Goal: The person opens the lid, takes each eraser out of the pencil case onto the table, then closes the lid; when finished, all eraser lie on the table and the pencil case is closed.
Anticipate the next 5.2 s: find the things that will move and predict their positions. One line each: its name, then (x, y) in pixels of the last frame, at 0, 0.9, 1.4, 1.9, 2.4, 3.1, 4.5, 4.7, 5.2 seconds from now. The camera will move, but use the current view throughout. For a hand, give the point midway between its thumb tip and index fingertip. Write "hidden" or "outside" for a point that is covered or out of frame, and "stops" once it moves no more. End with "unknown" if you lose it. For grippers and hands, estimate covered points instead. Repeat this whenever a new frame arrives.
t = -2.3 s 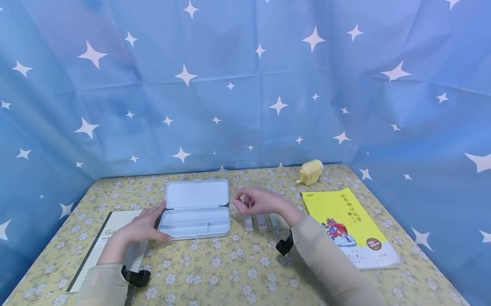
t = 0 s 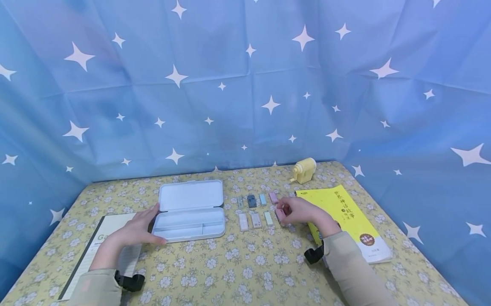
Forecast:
white hinged pencil case: (189, 213) (189, 213) (189, 213) (189, 213) (189, 213) (189, 214) (188, 223) stops
right hand: (286, 217) (285, 216) (260, 187) (227, 176) (216, 178) (215, 177) (214, 217) (216, 220) (216, 226)

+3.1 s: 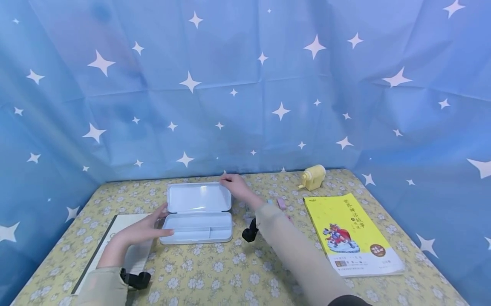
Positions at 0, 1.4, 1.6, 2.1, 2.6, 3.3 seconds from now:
white hinged pencil case: (198, 216) (196, 225) (196, 226) (195, 227) (196, 226) (199, 220)
left hand: (175, 216) (177, 217) (177, 221) (178, 225) (179, 228) (182, 221)
right hand: (224, 180) (223, 220) (224, 223) (224, 229) (224, 230) (225, 222)

